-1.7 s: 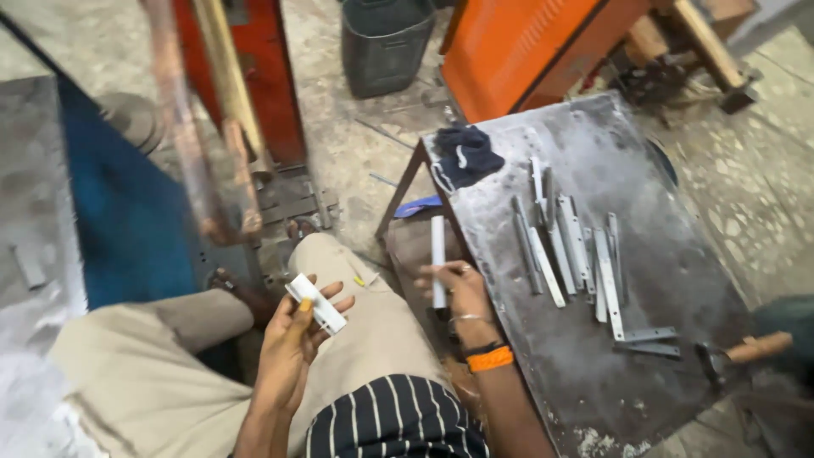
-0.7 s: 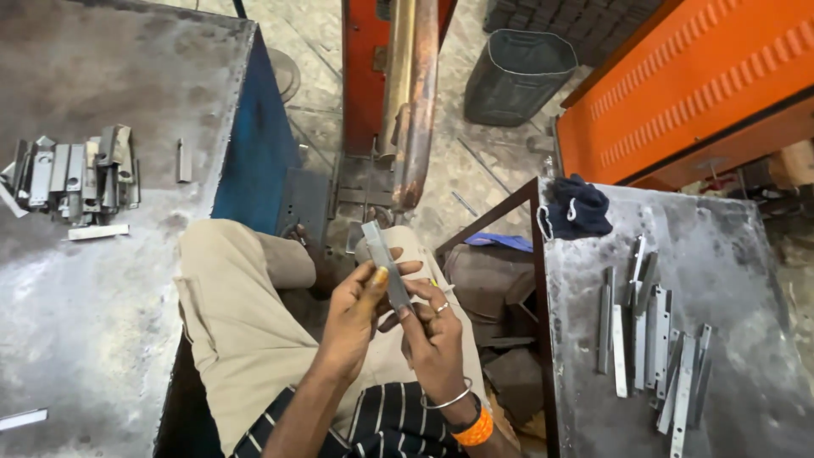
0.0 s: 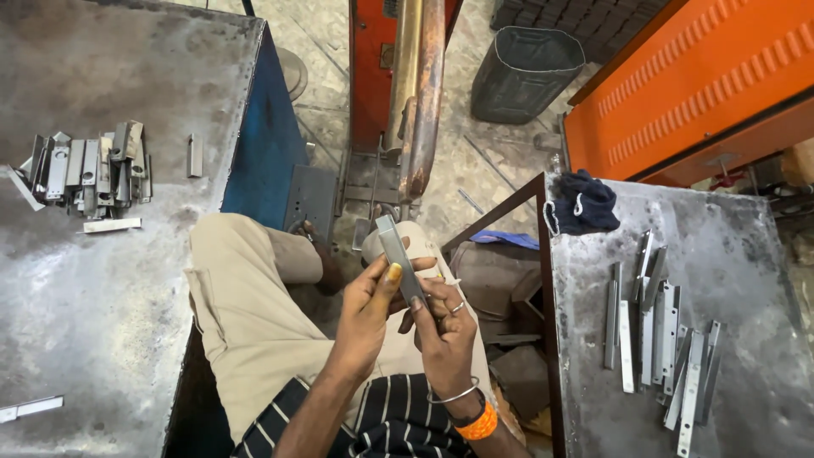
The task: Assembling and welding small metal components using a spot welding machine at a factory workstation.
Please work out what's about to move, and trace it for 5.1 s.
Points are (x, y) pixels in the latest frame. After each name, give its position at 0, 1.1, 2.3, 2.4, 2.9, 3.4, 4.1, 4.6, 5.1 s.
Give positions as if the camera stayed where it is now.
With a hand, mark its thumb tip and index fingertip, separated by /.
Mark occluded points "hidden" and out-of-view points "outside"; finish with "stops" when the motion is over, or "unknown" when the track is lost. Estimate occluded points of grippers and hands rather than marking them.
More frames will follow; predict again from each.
long metal angle strip: (401, 262) (416, 268) (423, 216) (424, 199) (422, 183) (427, 214) (347, 245) (416, 216) (422, 206)
left hand: (393, 265)/(410, 244) (409, 278)/(385, 230) (416, 224)/(387, 190) (428, 233)/(401, 190) (442, 248)/(405, 189) (418, 281)/(403, 230) (319, 257)/(366, 251) (396, 219)/(435, 231) (394, 217)/(439, 220)
right hand: (414, 303)/(416, 284) (433, 317)/(438, 297) (423, 274)/(435, 222) (419, 249)/(437, 202) (420, 236)/(429, 194) (418, 276)/(434, 231) (348, 311)/(359, 276) (409, 271)/(424, 244) (425, 264)/(435, 246)

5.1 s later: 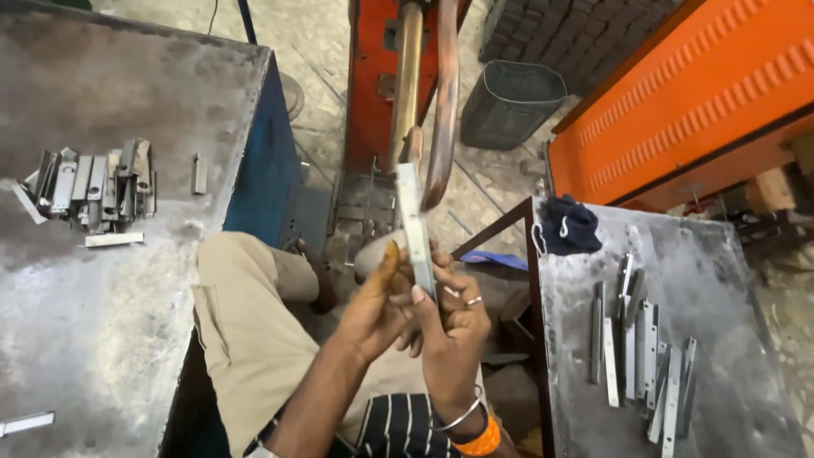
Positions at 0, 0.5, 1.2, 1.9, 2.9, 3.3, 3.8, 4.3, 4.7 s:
long metal angle strip: (416, 233) (247, 287) (19, 437) (19, 437) hidden hidden hidden hidden hidden
short metal channel: hidden hidden hidden (137, 295) (419, 286) (426, 300) (411, 299) (406, 300) (395, 299)
long metal angle strip: hidden hidden hidden hidden hidden hidden hidden (590, 326) (488, 295)
long metal angle strip: hidden hidden hidden hidden hidden hidden (615, 314) (595, 342) (595, 342)
left hand: (390, 245)/(433, 248) (250, 290)/(242, 288) (90, 337)/(61, 334) (138, 293)/(130, 308) (411, 297)/(420, 283) (422, 297)/(433, 290) (399, 296)/(416, 283) (394, 295)/(413, 287) (389, 295)/(406, 289)
right hand: (419, 293)/(430, 275) (336, 335)/(340, 311) (320, 359)/(320, 342) (328, 345)/(329, 330) (437, 312)/(429, 319) (550, 314)/(551, 314) (579, 333)/(586, 336) (579, 339)/(601, 338) (484, 309)/(485, 300)

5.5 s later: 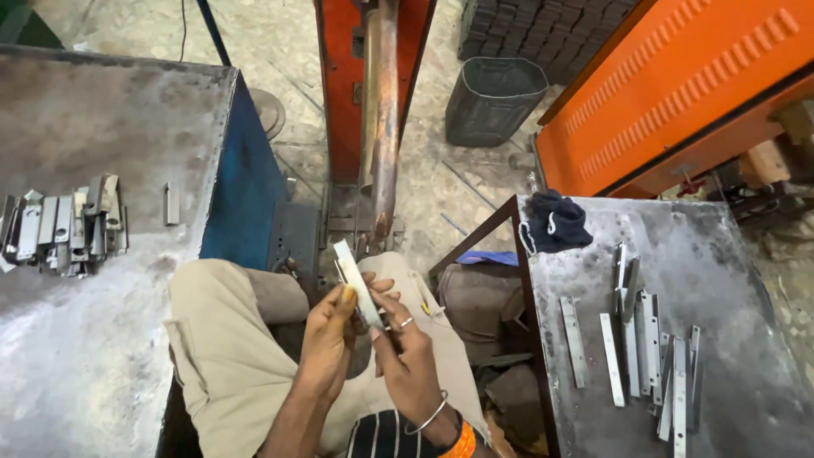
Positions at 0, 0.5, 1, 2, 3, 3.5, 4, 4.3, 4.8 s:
short metal channel: (348, 288) (362, 274) hidden hidden hidden hidden hidden hidden hidden
long metal angle strip: (359, 285) (372, 283) (374, 284) (370, 286) (385, 267) (380, 258) (368, 214) (369, 222) (371, 245)
left hand: (348, 287)/(374, 278) (369, 291)/(388, 277) (369, 290)/(387, 271) (361, 289)/(386, 274) (376, 266)/(361, 236) (362, 264)/(342, 237) (382, 280)/(358, 231) (389, 291)/(365, 243) (359, 307)/(342, 263)
right hand: (373, 329)/(372, 294) (388, 327)/(387, 306) (390, 326)/(391, 305) (383, 333)/(386, 308) (395, 313)/(399, 295) (386, 317)/(395, 265) (376, 274)/(386, 233) (376, 281)/(385, 241) (377, 309)/(392, 271)

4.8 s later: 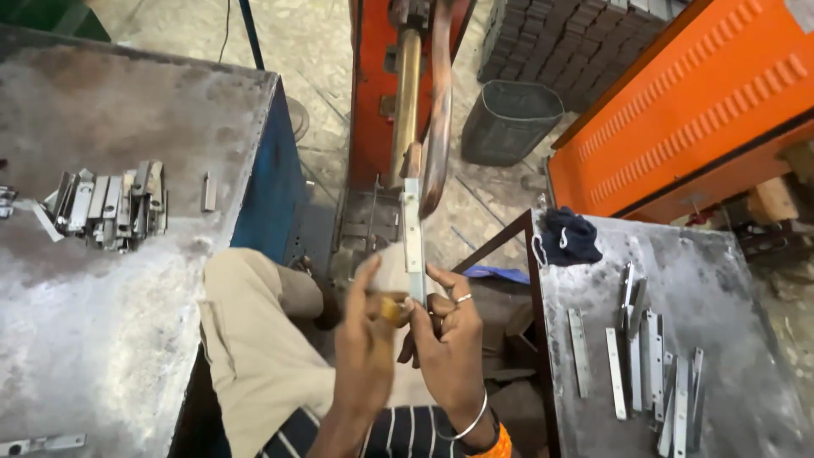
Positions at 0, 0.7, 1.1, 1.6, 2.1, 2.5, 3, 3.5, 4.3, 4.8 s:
long metal angle strip: (413, 242) (155, 319) outside hidden hidden hidden hidden hidden hidden hidden
short metal channel: hidden hidden hidden hidden hidden (155, 217) (187, 226) (367, 298) (416, 310) (439, 318)
long metal angle strip: (579, 352) (579, 352) (579, 352) (579, 352) (579, 352) (579, 352) (579, 352) (579, 352) (591, 326) (591, 316)
left hand: (392, 303)/(376, 260) (183, 333)/(157, 338) (120, 361)/(96, 366) (168, 205)/(116, 185) (210, 219)/(163, 195) (164, 219)/(146, 210) (184, 228)/(175, 216) (366, 297)/(372, 284) (412, 302)/(423, 293) (434, 308)/(446, 301)
right hand: (409, 306)/(425, 270) (349, 342)/(351, 324) (346, 351)/(347, 328) (366, 365)/(367, 341) (361, 369)/(360, 346) (344, 366)/(340, 341) (330, 332)/(327, 315) (380, 315)/(380, 323) (580, 341)/(598, 342) (593, 325)/(599, 326)

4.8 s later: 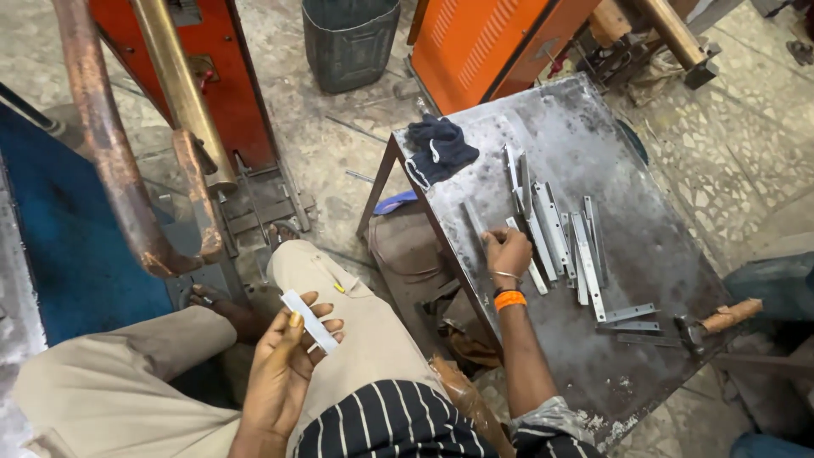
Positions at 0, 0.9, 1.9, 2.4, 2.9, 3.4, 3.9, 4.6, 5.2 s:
short metal channel: (309, 321) (219, 356) (197, 359) (147, 358) (157, 352) (162, 353) hidden hidden hidden
long metal angle strip: (477, 229) (214, 336) (160, 355) (115, 391) (137, 380) (146, 376) (151, 373) (160, 362) (170, 309)
left hand: (295, 316)/(313, 297) (193, 358)/(219, 334) (170, 365)/(207, 338) (146, 376)/(185, 332) (174, 371)/(213, 328) (170, 372)/(213, 322) (167, 370)/(217, 323) (158, 364)/(209, 324) (163, 302)/(228, 265)
right hand: (486, 233)/(493, 231) (284, 335)/(268, 315) (256, 354)/(239, 334) (224, 391)/(218, 368) (244, 384)/(241, 361) (246, 381)/(246, 360) (244, 381)/(238, 359) (237, 384)/(232, 351) (238, 331)/(240, 317)

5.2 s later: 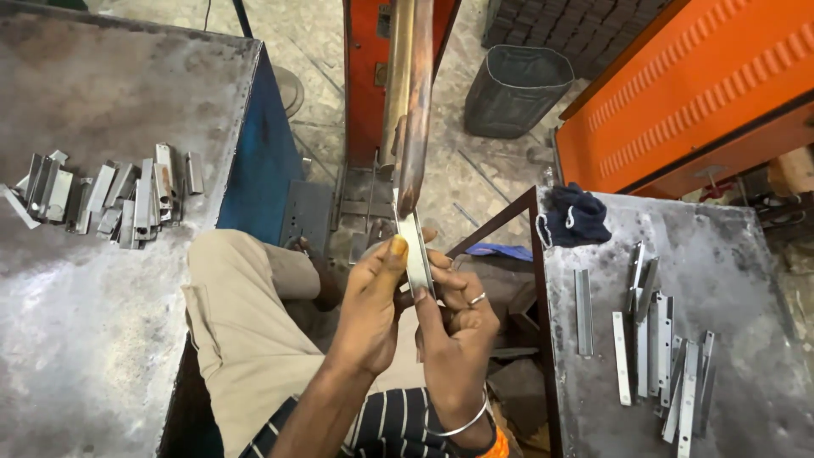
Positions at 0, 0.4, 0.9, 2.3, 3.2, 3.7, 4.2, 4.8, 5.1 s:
long metal angle strip: (413, 248) (414, 247) (408, 222) (364, 247) (37, 369) stops
short metal channel: hidden hidden hidden hidden (147, 203) (164, 192) (270, 260) (394, 300) (403, 297)
left hand: (397, 241)/(432, 235) (397, 240)/(429, 234) (384, 252)/(386, 234) (316, 262)/(360, 252) (172, 268)/(143, 258) (190, 212)/(162, 210) (269, 290)/(275, 282) (383, 303)/(384, 278) (393, 302)/(396, 265)
right hand: (418, 290)/(425, 280) (419, 292)/(426, 277) (408, 273)/(423, 224) (360, 321)/(369, 278) (326, 344)/(324, 329) (334, 324)/(332, 314) (333, 302)/(330, 292) (399, 305)/(399, 312) (406, 305)/(401, 309)

